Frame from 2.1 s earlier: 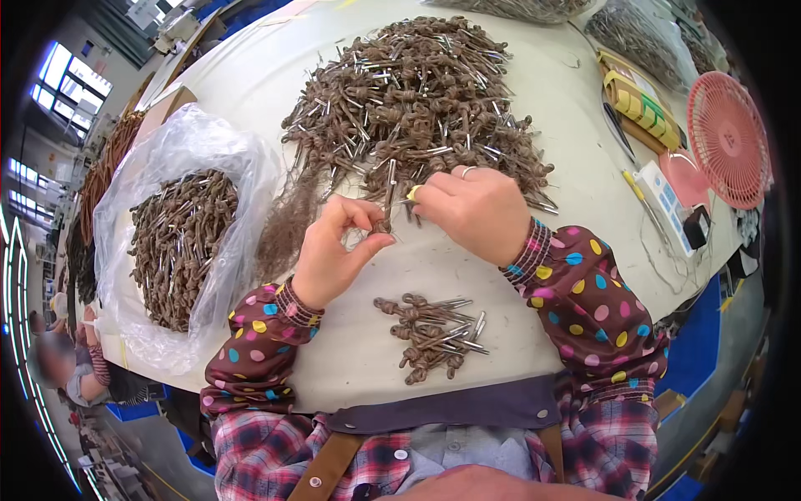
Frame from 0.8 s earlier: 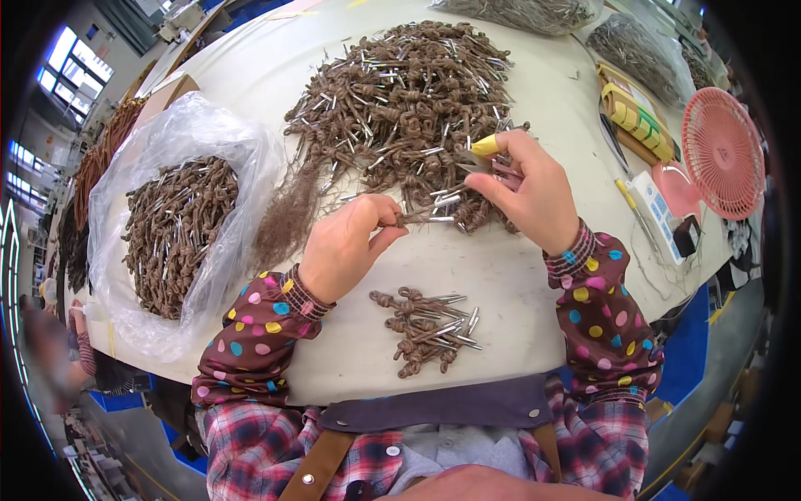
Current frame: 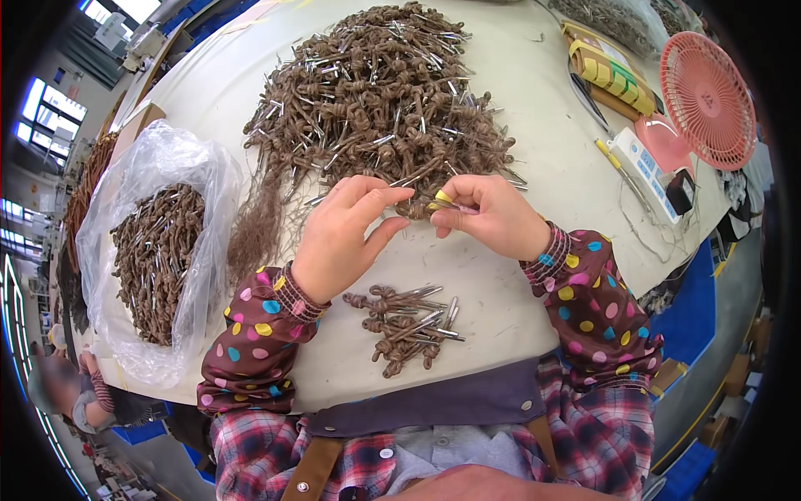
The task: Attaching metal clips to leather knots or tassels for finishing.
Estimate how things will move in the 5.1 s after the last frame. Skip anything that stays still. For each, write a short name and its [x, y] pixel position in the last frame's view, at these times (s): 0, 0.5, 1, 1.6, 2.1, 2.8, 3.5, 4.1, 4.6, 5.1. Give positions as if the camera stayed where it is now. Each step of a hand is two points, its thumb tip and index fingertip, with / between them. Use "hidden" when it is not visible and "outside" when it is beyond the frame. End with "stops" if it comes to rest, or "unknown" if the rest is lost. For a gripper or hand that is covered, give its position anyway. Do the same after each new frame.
metal thread snips: [458, 207] [455, 201] [456, 195] [457, 193] [455, 199] [461, 187] [407, 197] [440, 197] [432, 189] [438, 201]
brown knotted cord with metal tips: [419, 207] [418, 208] [423, 205] [423, 206] [422, 200] [416, 199] [402, 198] [396, 192] stops
left hand: [402, 220]/[406, 191] [377, 206]/[387, 200] [411, 218]/[412, 201] [359, 172]/[364, 173] [385, 208]/[398, 192] [384, 202]/[382, 193] [384, 204]/[382, 200] [372, 185]/[376, 184] [377, 191]/[373, 167] [356, 191]/[369, 168]
right hand: [433, 220]/[441, 216] [430, 212]/[431, 217] [433, 208]/[432, 208] [433, 207]/[432, 209] [432, 213]/[432, 215] [436, 197]/[461, 146] [434, 204]/[441, 204] [421, 217]/[430, 170] [421, 198]/[429, 208] [419, 197]/[428, 216]

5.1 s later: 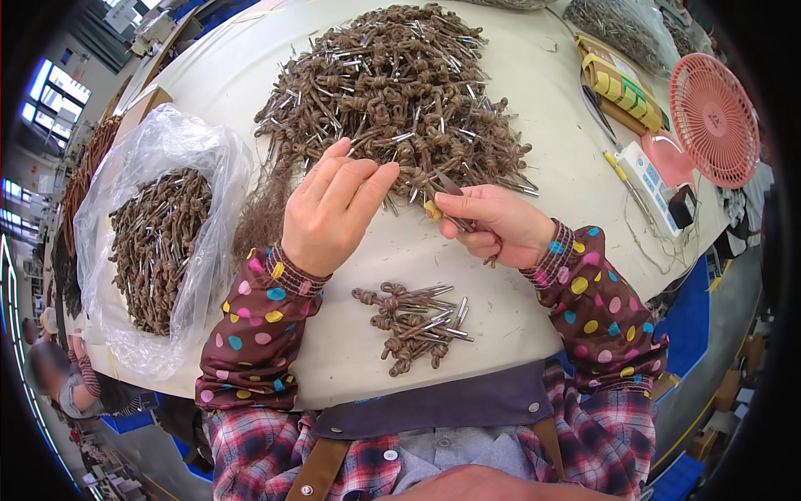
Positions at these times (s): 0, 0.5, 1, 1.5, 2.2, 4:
metal thread snips: [456, 200] [486, 183] [463, 186] [453, 195] [420, 184] [459, 205]
brown knotted cord with metal tips: [419, 189] [439, 173] [422, 187] [416, 190] [412, 190] [420, 228]
left hand: [376, 185]/[391, 163] [381, 182]/[379, 152] [379, 182]/[392, 162] [387, 186]/[389, 176] [389, 191]/[393, 182] [401, 225]/[400, 214]
right hand: [438, 195]/[445, 215] [454, 171]/[460, 181] [439, 184]/[444, 201] [429, 200]/[437, 211] [423, 194]/[446, 182] [447, 217]/[458, 207]

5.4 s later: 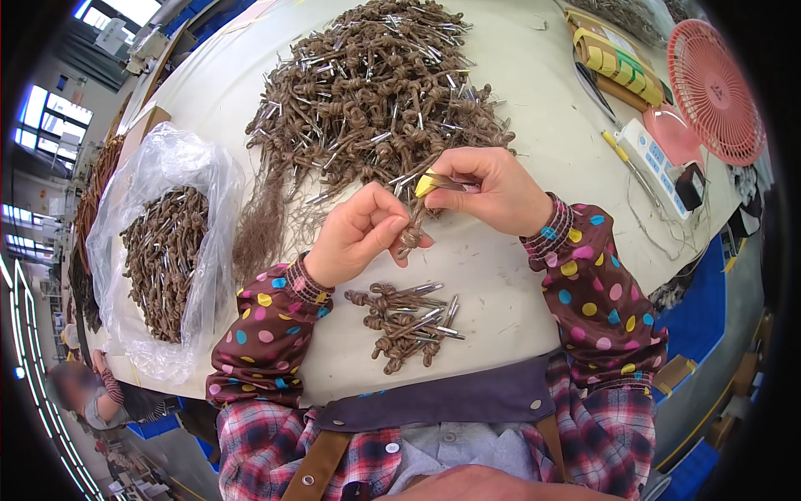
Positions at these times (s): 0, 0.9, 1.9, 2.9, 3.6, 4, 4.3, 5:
metal thread snips: [451, 183] [429, 192] [427, 192] [434, 179] [424, 193] [429, 210] [425, 213] [419, 213]
brown knotted cord with metal tips: [412, 228] [394, 188] [395, 188] [405, 185] [399, 199] [389, 199] stops
left hand: [397, 218]/[400, 218] [381, 197]/[386, 201] [386, 199]/[388, 200] [381, 209]/[392, 191] [388, 201]/[386, 195] [384, 203]/[379, 194] [385, 205]/[380, 199] [384, 209]/[379, 202]
right hand: [429, 204]/[431, 192] [403, 209]/[413, 175] [397, 211]/[414, 173] [404, 199]/[412, 177] [398, 215]/[404, 180] [407, 220]/[429, 195] [411, 217]/[434, 207] [409, 223]/[432, 212]

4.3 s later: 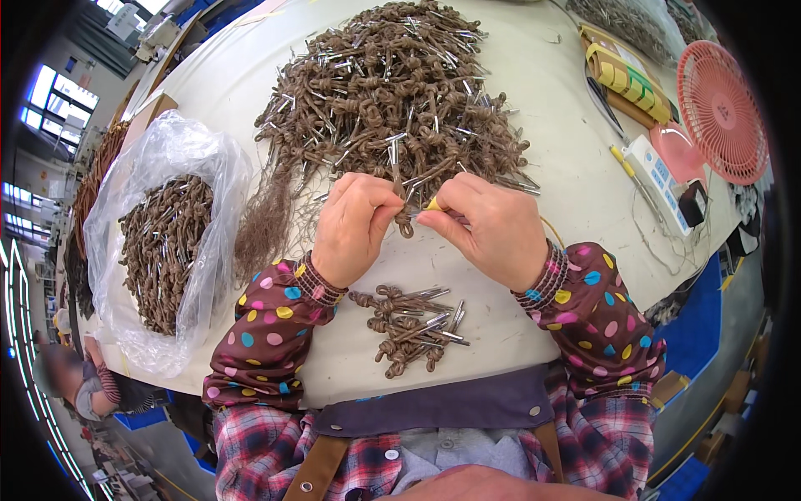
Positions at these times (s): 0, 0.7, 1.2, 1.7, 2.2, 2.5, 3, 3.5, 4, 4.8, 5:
metal thread snips: [438, 215] [432, 216] [433, 217] [450, 185] [452, 188] [461, 181] [446, 200] [465, 174] [458, 174] [448, 194] [449, 197]
brown knotted cord with metal tips: [400, 200] [402, 206] [398, 206] [417, 227] [412, 215] [427, 206] [413, 183] [442, 241] [420, 209] [418, 217] [414, 224]
left hand: [396, 206]/[392, 199] [395, 209]/[390, 202] [394, 212]/[388, 207] [406, 222]/[404, 222] [377, 185]/[377, 183] [373, 183]/[371, 170] [405, 208]/[413, 212] [425, 259]/[426, 263] [418, 226]/[410, 212] [405, 214]/[411, 210] [405, 216]/[414, 217]
right hand: [423, 219]/[447, 211] [421, 225]/[445, 215] [419, 222]/[445, 212] [422, 200]/[431, 200] [428, 196]/[444, 193] [436, 185]/[452, 184] [421, 207]/[430, 174] [450, 176]/[453, 136] [428, 187]/[437, 163] [429, 203]/[428, 165] [424, 206]/[426, 162]

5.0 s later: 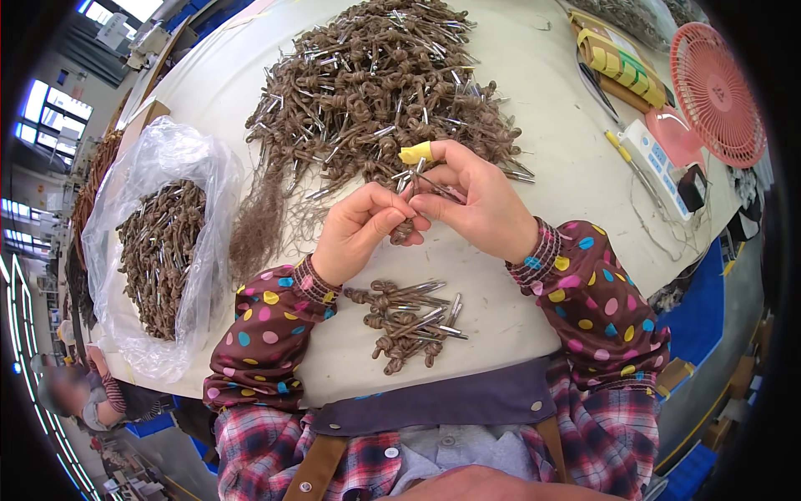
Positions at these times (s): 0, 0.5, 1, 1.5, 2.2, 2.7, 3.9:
metal thread snips: [439, 189] [429, 202] [426, 212] [446, 162] [465, 161] [439, 296] hidden
brown knotted cord with metal tips: [405, 218] [389, 196] [397, 207] [404, 213] [406, 193] [411, 294] [424, 284]
left hand: [396, 211]/[405, 211] [380, 197]/[387, 194] [392, 208]/[399, 207] [393, 206]/[396, 207] [391, 205]/[392, 181] [338, 248]/[353, 233] [348, 215]/[347, 205]
right hand: [413, 199]/[415, 154] [415, 209]/[440, 195] [416, 222]/[436, 204] [416, 187]/[414, 182] [437, 191]/[435, 181] [444, 302]/[440, 288] [382, 183]/[386, 167]

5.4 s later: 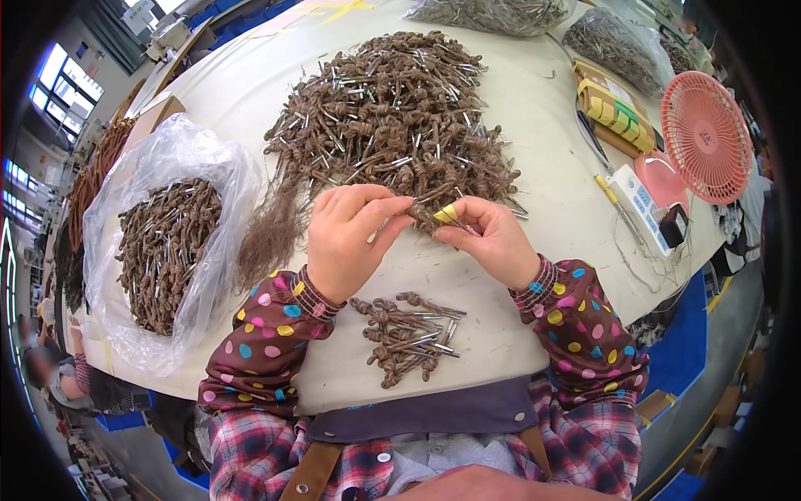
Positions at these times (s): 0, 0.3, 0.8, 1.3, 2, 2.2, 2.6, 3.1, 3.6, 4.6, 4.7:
metal thread snips: [461, 224] [459, 217] [462, 215] [455, 220] [426, 216] [421, 220] [449, 218] [453, 214] [457, 217] stops
left hand: [396, 216]/[402, 202] [383, 203]/[379, 196] [395, 216]/[403, 202] [397, 219]/[395, 210] [400, 219]/[400, 211] [400, 221]/[401, 213] [398, 219]/[393, 204] [415, 232]/[413, 209] [402, 219]/[396, 218] [393, 212]/[405, 204] [395, 214]/[405, 206]
right hand: [436, 236]/[438, 226] [440, 230]/[436, 236] [442, 226]/[437, 228] [434, 235]/[429, 230] [434, 226]/[456, 215] [438, 226]/[454, 221] [429, 233]/[431, 214] [434, 224]/[437, 204] [437, 220]/[440, 208] [433, 223]/[438, 226] [433, 225]/[436, 228]

